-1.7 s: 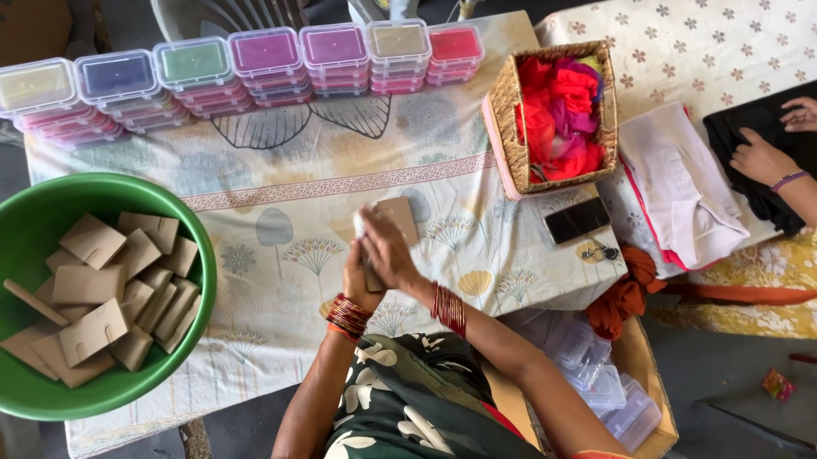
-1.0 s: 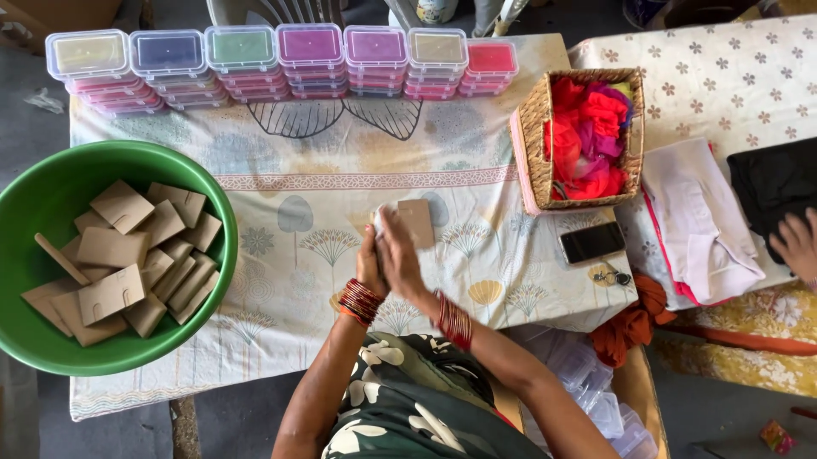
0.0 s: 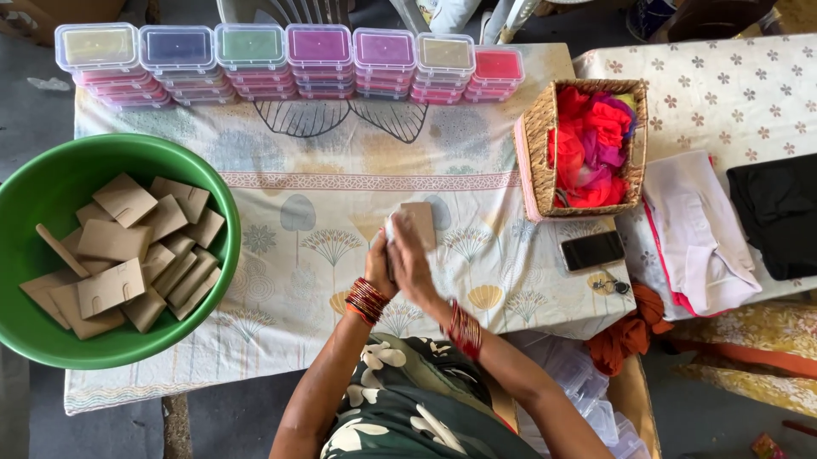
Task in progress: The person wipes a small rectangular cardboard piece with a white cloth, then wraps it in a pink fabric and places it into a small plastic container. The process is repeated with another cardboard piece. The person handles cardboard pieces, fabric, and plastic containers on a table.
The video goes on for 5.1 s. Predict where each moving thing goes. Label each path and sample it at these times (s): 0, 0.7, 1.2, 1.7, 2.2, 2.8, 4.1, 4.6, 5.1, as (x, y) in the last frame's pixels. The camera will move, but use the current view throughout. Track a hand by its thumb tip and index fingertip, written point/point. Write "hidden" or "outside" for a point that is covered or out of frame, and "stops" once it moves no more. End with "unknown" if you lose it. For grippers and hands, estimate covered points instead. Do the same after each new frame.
white wiping cloth: (391, 227) (377, 240) (377, 241) (382, 237) (390, 230) hidden (372, 256) stops
small rectangular cardboard piece: (391, 268) (386, 272) (383, 274) (386, 274) (392, 273) (366, 247) (356, 247) stops
small rectangular cardboard piece: (420, 226) (420, 226) (420, 226) (420, 226) (420, 226) (416, 227) (390, 240) stops
left hand: (383, 231)/(405, 230) (366, 238)/(388, 229) (365, 240)/(389, 232) (374, 242)/(398, 240) (379, 247)/(401, 250) (360, 254)/(348, 239) (366, 232)/(392, 222) (367, 231)/(394, 225) (369, 225)/(395, 215)
right hand: (395, 241)/(397, 214) (382, 258)/(376, 232) (383, 256)/(374, 232) (387, 252)/(380, 228) (394, 238)/(390, 218) (406, 243)/(432, 218) (372, 284)/(368, 249) (376, 270)/(373, 240) (373, 274)/(368, 245)

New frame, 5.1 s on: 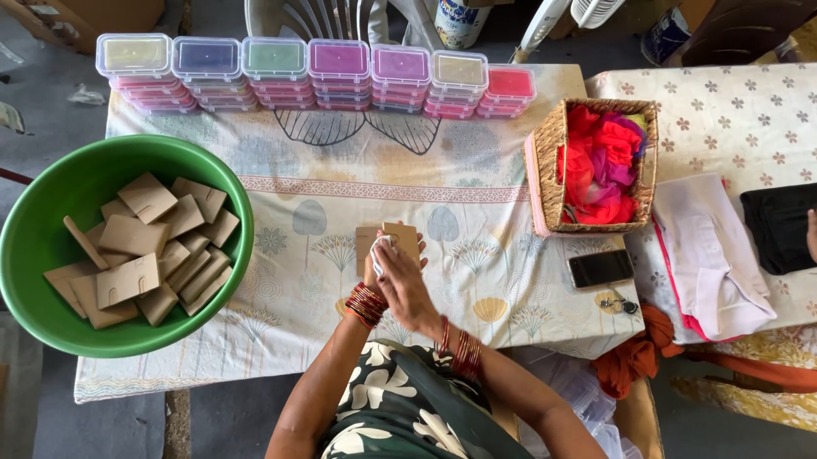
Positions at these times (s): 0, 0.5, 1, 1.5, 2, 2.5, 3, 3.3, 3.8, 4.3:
white wiping cloth: (379, 254) (384, 253) (388, 243) (386, 241) (384, 246) (392, 242) (423, 254) (435, 248) (426, 236) (423, 222)
small rectangular cardboard piece: (402, 244) (402, 242) (406, 234) (405, 232) (405, 239) (413, 239) (400, 247) (412, 257) (405, 243) (414, 255)
left hand: (379, 229)/(405, 221) (377, 227)/(403, 219) (383, 221)/(410, 215) (382, 222)/(409, 216) (383, 227)/(409, 224) (385, 226)/(417, 227) (395, 236)/(396, 233) (405, 242)/(390, 226) (390, 232)/(392, 222) (404, 235)/(424, 232)
right hand: (381, 277)/(378, 248) (385, 278)/(383, 249) (387, 263)/(389, 231) (388, 262)/(388, 226) (388, 268)/(387, 237) (397, 261)/(393, 233) (427, 246)/(415, 237) (440, 237)/(430, 231) (434, 242)/(432, 224) (427, 235)/(430, 210)

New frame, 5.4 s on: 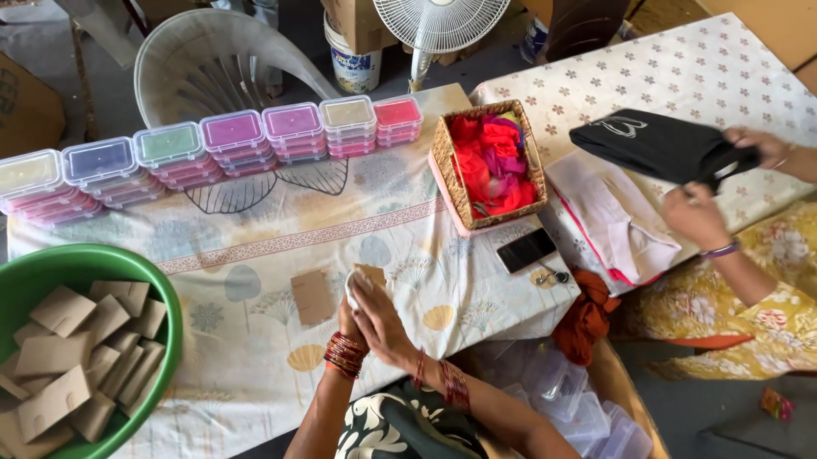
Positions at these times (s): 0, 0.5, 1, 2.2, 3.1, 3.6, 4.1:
white wiping cloth: (354, 287) (337, 293) (326, 288) (343, 280) (340, 256) (356, 247) (360, 257)
small rectangular cardboard piece: (370, 282) (358, 283) (341, 282) (356, 268) (343, 293) (351, 279) (354, 268)
left hand: (352, 285)/(371, 278) (334, 280)/(357, 279) (320, 276)/(346, 280) (331, 266)/(359, 271) (314, 260)/(349, 263) (339, 256)/(354, 245) (345, 256)/(364, 253)
right hand: (356, 312)/(354, 282) (340, 318)/(338, 289) (326, 311)/(325, 282) (344, 300)/(340, 274) (341, 269)/(342, 244) (358, 260)/(360, 236) (365, 272)/(371, 246)

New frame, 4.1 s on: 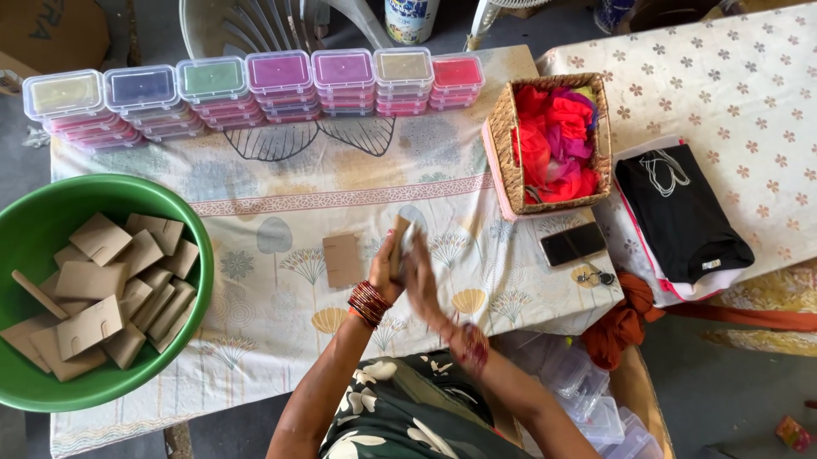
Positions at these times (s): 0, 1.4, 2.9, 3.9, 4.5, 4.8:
white wiping cloth: (408, 240) (424, 219) (410, 228) (405, 220) (421, 214) (401, 257)
small rectangular cardboard piece: (398, 247) (413, 269) (403, 272) (401, 266) (406, 258) (386, 246)
left hand: (391, 235)/(410, 233) (405, 251)/(420, 243) (375, 242)/(411, 242) (387, 240)/(408, 235) (394, 244)/(407, 239) (373, 237)/(384, 231)
right hand: (413, 256)/(421, 229) (428, 229)/(434, 208) (411, 236)/(410, 216) (405, 237)/(406, 209) (424, 228)/(427, 209) (405, 271)/(406, 243)

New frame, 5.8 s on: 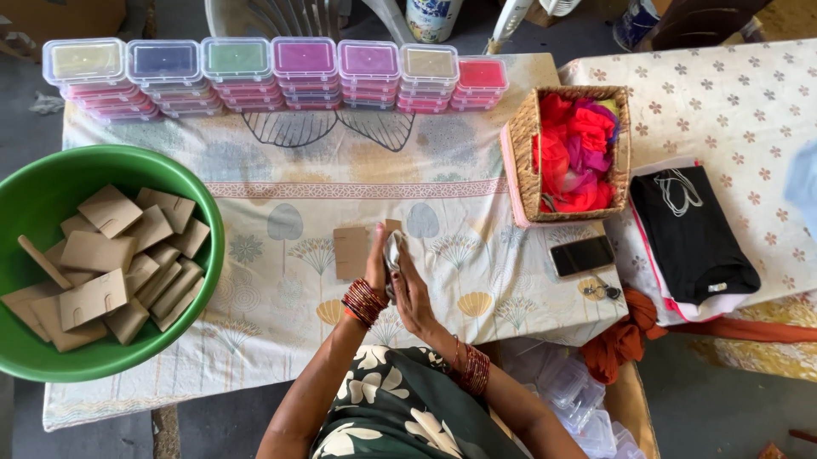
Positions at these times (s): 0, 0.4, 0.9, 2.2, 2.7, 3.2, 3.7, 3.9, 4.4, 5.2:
white wiping cloth: (393, 255) (399, 232) (395, 236) (412, 223) (401, 222) (404, 221) (427, 244) (394, 251) (389, 240) (392, 255)
small rectangular cardboard piece: (391, 240) (392, 251) (402, 246) (405, 275) (400, 269) (399, 272) (387, 254) (400, 236) stops
left hand: (381, 232)/(393, 229) (380, 223)/(402, 218) (387, 229)/(410, 230) (393, 245)/(416, 242) (387, 238)/(415, 239) (390, 240)/(412, 240) (364, 228)/(397, 232) (374, 231)/(402, 240) (372, 227)/(407, 237) (374, 230)/(396, 234)
right hand: (398, 269)/(399, 239) (408, 242)/(414, 214) (403, 254)/(405, 225) (409, 239)/(411, 213) (401, 236)/(403, 208) (402, 236)/(401, 210) (438, 250)/(429, 239) (391, 258)/(383, 236) (391, 258)/(383, 230) (401, 268)/(403, 241)

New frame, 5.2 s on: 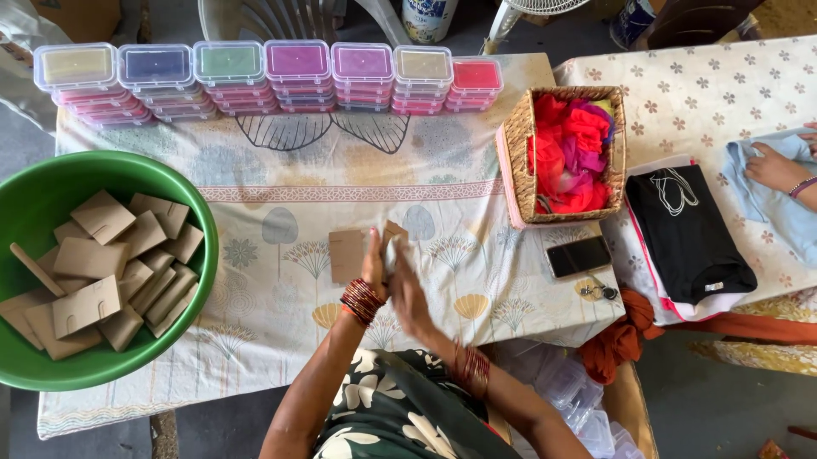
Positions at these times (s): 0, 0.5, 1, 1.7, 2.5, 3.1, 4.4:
white wiping cloth: (391, 258) (393, 254) (396, 250) (417, 224) (420, 265) (424, 335) (423, 354)
small rectangular cardboard piece: (394, 241) (396, 236) (400, 237) (411, 270) (394, 258) (371, 276) (369, 264)
left hand: (372, 233)/(394, 236) (382, 232)/(402, 247) (375, 233)/(397, 245) (395, 237)/(423, 237) (397, 242)/(384, 233) (370, 267)/(366, 258) (361, 267)/(367, 243)
right hand: (399, 271)/(401, 243) (399, 273)/(400, 246) (391, 274)/(395, 241) (419, 238)/(421, 214) (426, 253)/(418, 250) (424, 331)/(424, 330) (432, 349)/(419, 338)

